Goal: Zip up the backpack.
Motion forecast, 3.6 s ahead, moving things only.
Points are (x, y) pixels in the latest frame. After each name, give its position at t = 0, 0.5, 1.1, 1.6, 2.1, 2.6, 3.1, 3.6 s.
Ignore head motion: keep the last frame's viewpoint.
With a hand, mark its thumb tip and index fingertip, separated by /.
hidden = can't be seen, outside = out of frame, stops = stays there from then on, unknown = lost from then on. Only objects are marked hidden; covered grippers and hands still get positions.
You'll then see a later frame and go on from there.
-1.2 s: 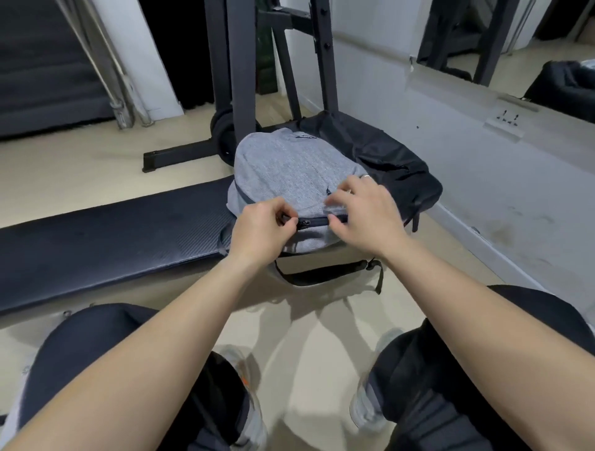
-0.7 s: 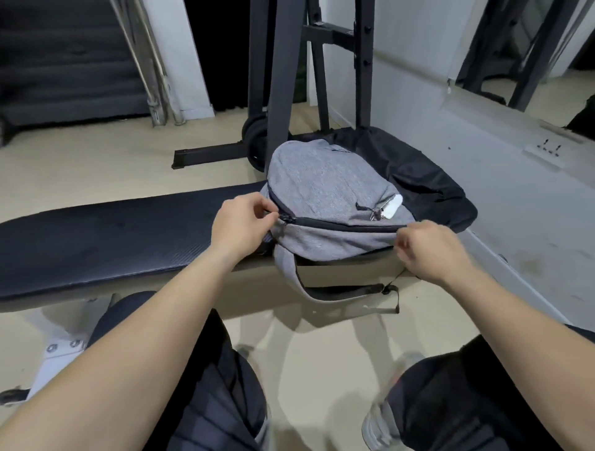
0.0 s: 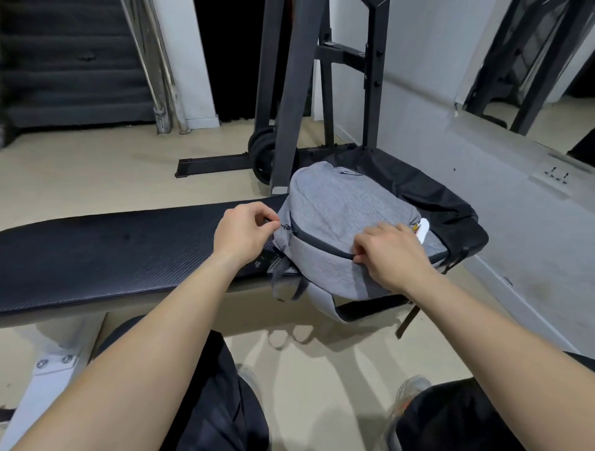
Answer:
gray backpack: (355, 226) (354, 225) (348, 231) (346, 237) (352, 236) (355, 231) (327, 218) (337, 212)
left hand: (278, 222)/(277, 223) (278, 216)/(279, 215) (267, 194)/(269, 192) (283, 184)/(284, 178) (282, 176)/(285, 172) (300, 170)/(301, 164) (286, 188)/(277, 192) (295, 199)/(288, 190)
right hand: (354, 254)/(358, 253) (299, 233)/(308, 230) (273, 211)/(289, 203) (276, 204)/(295, 205) (283, 202)/(295, 201) (286, 200)/(299, 202) (284, 166)/(292, 174) (359, 206)/(367, 194)

